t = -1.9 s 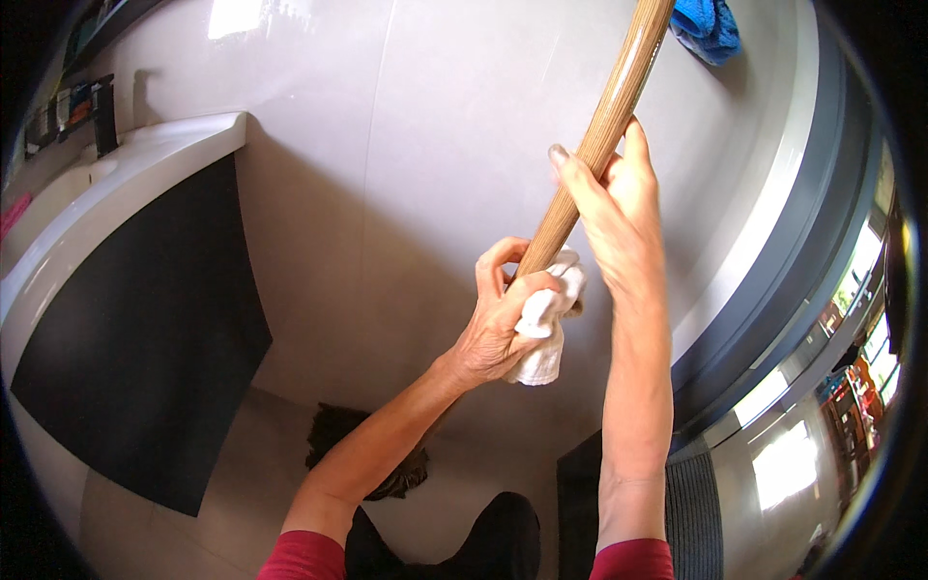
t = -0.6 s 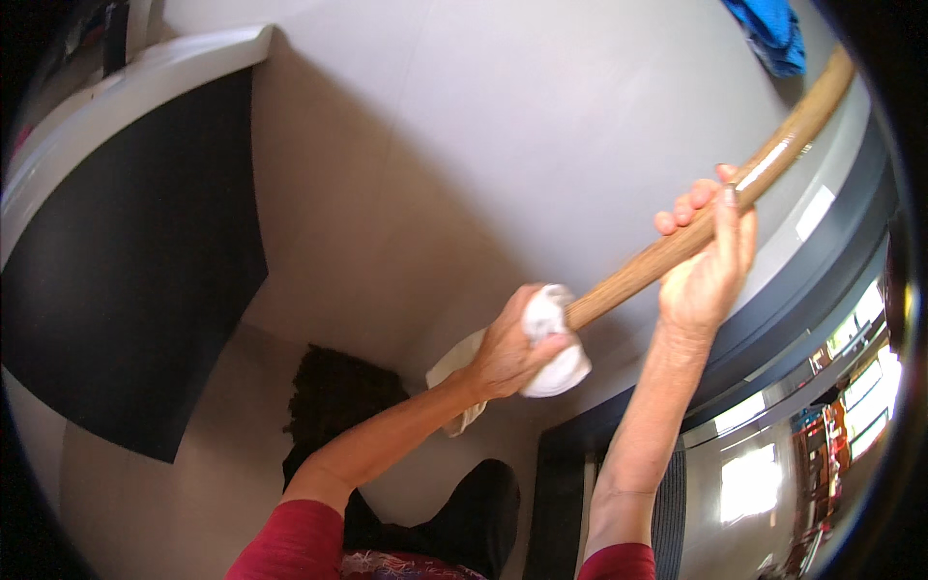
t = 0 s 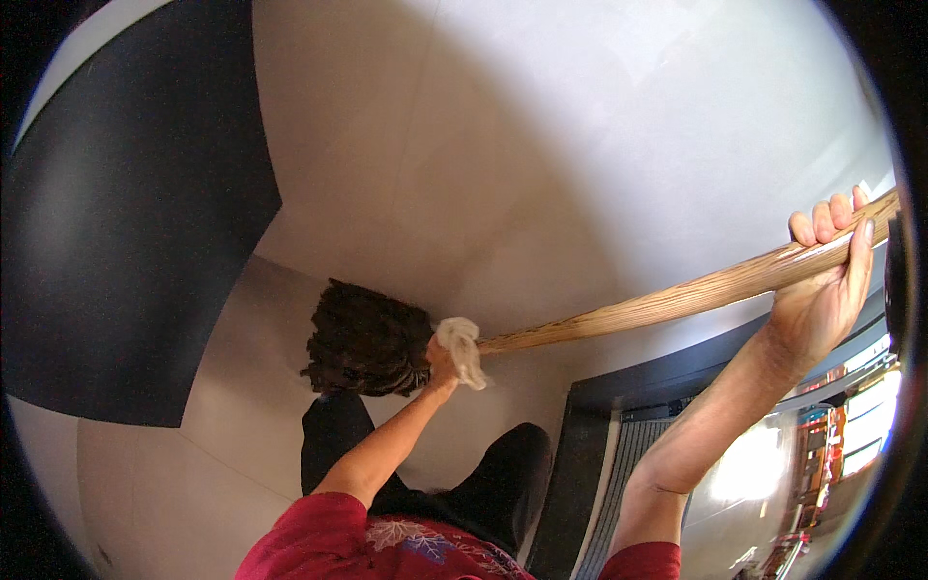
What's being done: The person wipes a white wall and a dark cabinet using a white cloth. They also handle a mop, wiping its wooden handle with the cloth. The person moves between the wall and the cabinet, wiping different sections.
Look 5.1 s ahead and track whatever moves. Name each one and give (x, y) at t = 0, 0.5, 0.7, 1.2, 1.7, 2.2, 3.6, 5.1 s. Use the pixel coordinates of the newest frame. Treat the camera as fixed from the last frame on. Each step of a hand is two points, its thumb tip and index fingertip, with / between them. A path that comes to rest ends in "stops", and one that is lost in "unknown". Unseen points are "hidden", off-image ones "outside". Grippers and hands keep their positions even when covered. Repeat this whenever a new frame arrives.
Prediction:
white cloth: (460, 349) (530, 298) (681, 257) (656, 203) (706, 258) (696, 236) (682, 226) (743, 413)
mop with wooden handle: (609, 319) (706, 291) (768, 251) (696, 204) (693, 238) (709, 232) (702, 234) (659, 275)
left hand: (461, 340)/(454, 336) (538, 295)/(540, 275) (674, 267)/(688, 209) (664, 253)/(659, 188) (673, 268)/(671, 205) (640, 317)/(647, 241) (647, 268)/(647, 244) (677, 284)/(670, 256)
right hand: (862, 224)/(848, 182) (819, 197)/(801, 168) (812, 194)/(797, 167) (665, 232)/(675, 191) (761, 284)/(778, 260) (631, 236)/(753, 241) (683, 225)/(722, 231) (803, 442)/(810, 394)

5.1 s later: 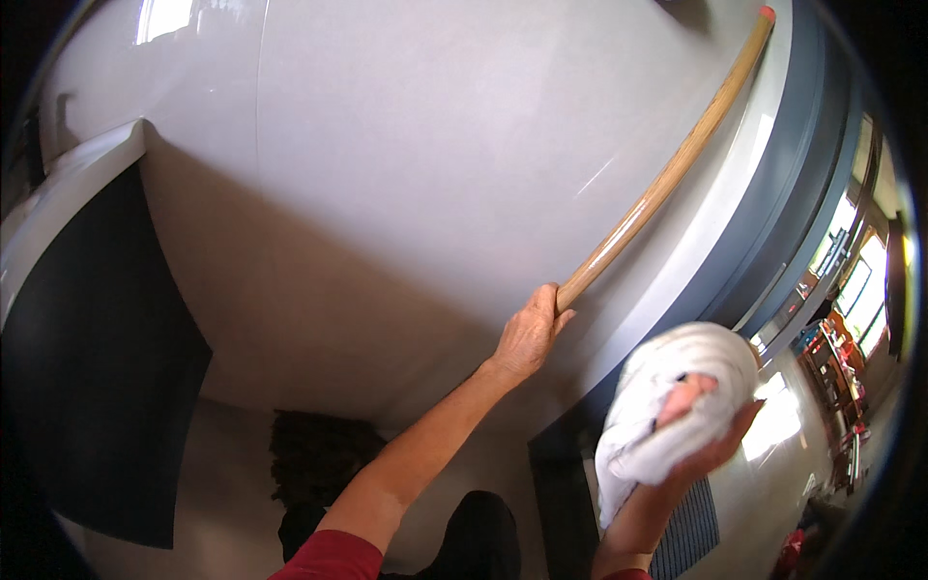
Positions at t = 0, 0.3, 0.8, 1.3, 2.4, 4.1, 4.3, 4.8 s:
white cloth: (670, 403) (574, 351) (337, 272) (317, 158) (190, 229) (303, 384) (360, 393) (287, 316)
mop with wooden handle: (544, 316) (490, 363) stops
left hand: (571, 314)/(554, 293) (511, 306)/(525, 302) (259, 222)/(296, 197) (378, 158)/(357, 119) (200, 197)/(166, 199) (264, 357)/(264, 380) (306, 372)/(323, 389) (315, 303)/(268, 301)
right hand: (754, 396)/(744, 346) (697, 321)/(656, 280) (497, 249)/(514, 193) (454, 141)/(478, 97) (447, 141)/(473, 92) (479, 137)/(494, 99) (479, 133)/(491, 98) (531, 140)/(564, 124)

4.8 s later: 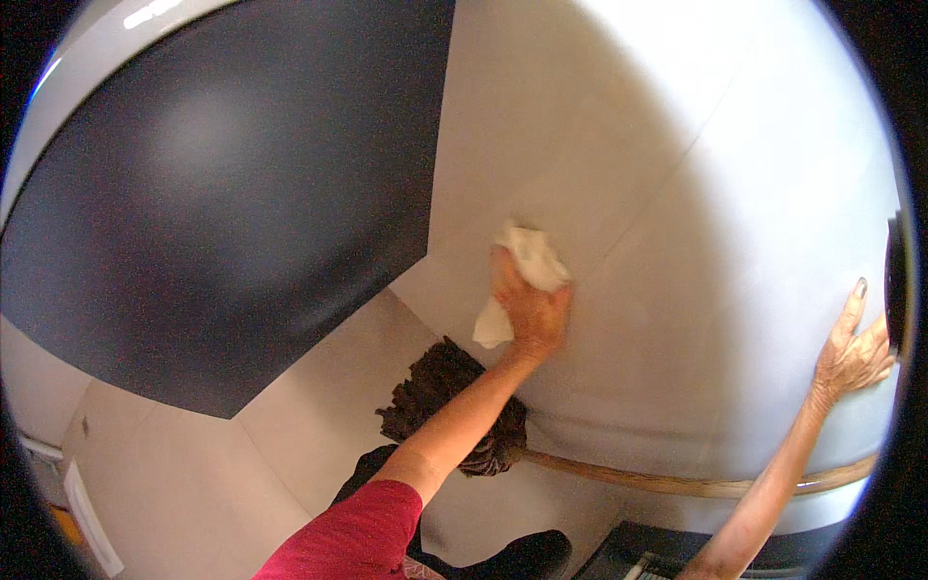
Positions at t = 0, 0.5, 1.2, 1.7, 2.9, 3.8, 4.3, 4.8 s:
white cloth: (522, 275) (483, 367) (628, 403) (357, 240) (326, 31) (111, 241) (260, 216) (315, 309)
left hand: (562, 280)/(509, 244) (453, 321)/(451, 348) (654, 417)/(686, 412) (421, 234)/(360, 216) (399, 19)/outside (132, 228)/(95, 157) (308, 184)/(316, 136) (342, 297)/(350, 271)

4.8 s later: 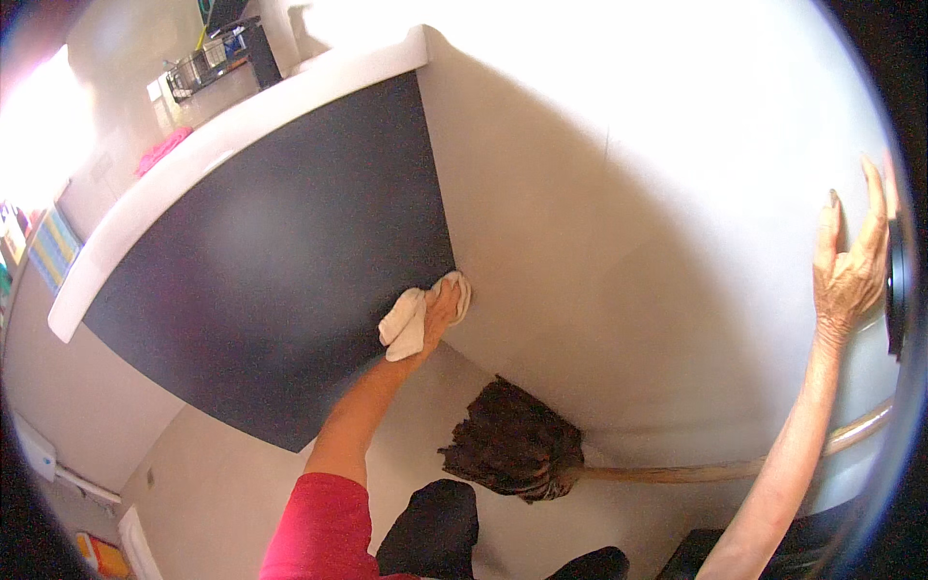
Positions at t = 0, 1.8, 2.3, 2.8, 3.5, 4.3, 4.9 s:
white cloth: (420, 315) (388, 351) (248, 263) (321, 347) (361, 376) (296, 206) (276, 255)
left hand: (444, 309)/(453, 287) (410, 354)/(430, 338) (290, 259)/(288, 218) (348, 343)/(359, 325) (315, 424)/(320, 376) (203, 362)/(164, 333) (191, 359)/(157, 333)

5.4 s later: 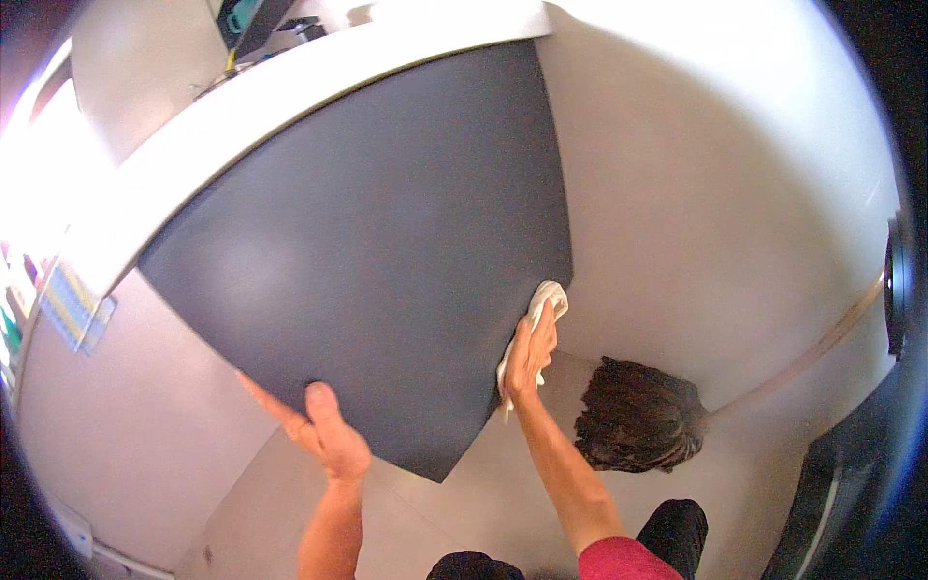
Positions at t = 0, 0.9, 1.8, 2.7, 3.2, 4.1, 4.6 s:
white cloth: (534, 333) (403, 417) (492, 395) (497, 330) (400, 298) (384, 281) (446, 339)
left hand: (309, 385)/(243, 359) (282, 435)/(261, 347) (353, 437)/(289, 348) (533, 346)/(453, 321) (349, 244)/(329, 239) (352, 242)/(322, 233) (498, 344)/(424, 319)
right hand: (520, 327)/(544, 304) (363, 453)/(355, 434) (458, 418)/(482, 382) (581, 389)/(566, 296) (500, 345)/(553, 200) (534, 340)/(613, 221) (537, 325)/(603, 211)

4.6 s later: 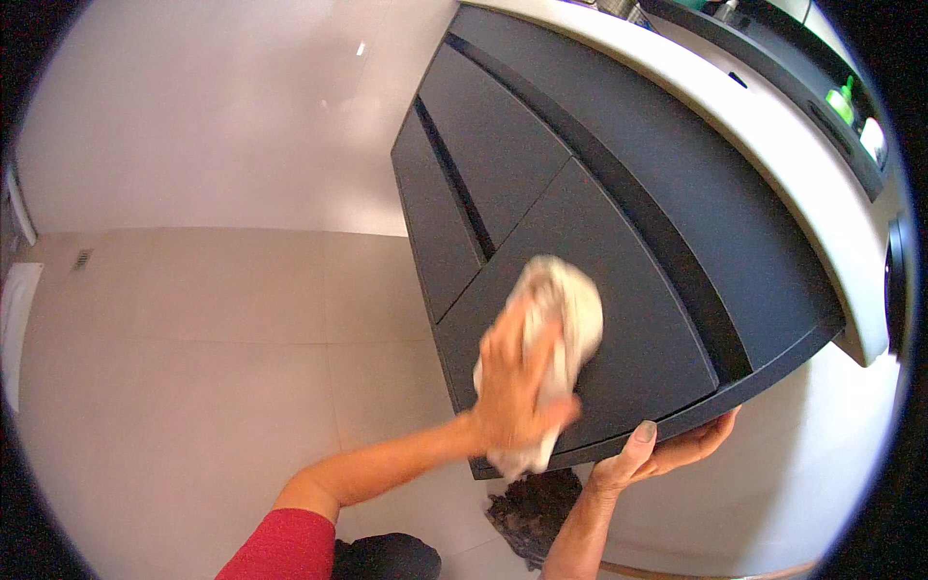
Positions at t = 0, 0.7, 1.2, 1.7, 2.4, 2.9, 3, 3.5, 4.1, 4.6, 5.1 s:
white cloth: (548, 348) (444, 323) (471, 401) (447, 264) (424, 279) (609, 316) (643, 343) (573, 195) (495, 111) (516, 120) (521, 66)
left hand: (577, 395)/(554, 316) (440, 285)/(418, 274) (495, 397)/(471, 356) (469, 245)/(471, 228) (445, 268)/(432, 249) (625, 392)/(630, 333) (691, 411)/(715, 351) (642, 214)/(614, 146) (539, 94)/(511, 69) (546, 152)/(546, 107) (549, 96)/(539, 47)
right hand: (648, 426)/(737, 408) (644, 420)/(734, 412) (642, 424)/(733, 413) (650, 449)/(726, 455) (592, 499)/(667, 505) (575, 475)/(662, 471) (572, 470)/(662, 465) (572, 446)/(675, 444) (607, 514)/(674, 521) (626, 546)/(651, 544) (621, 564)/(642, 535)

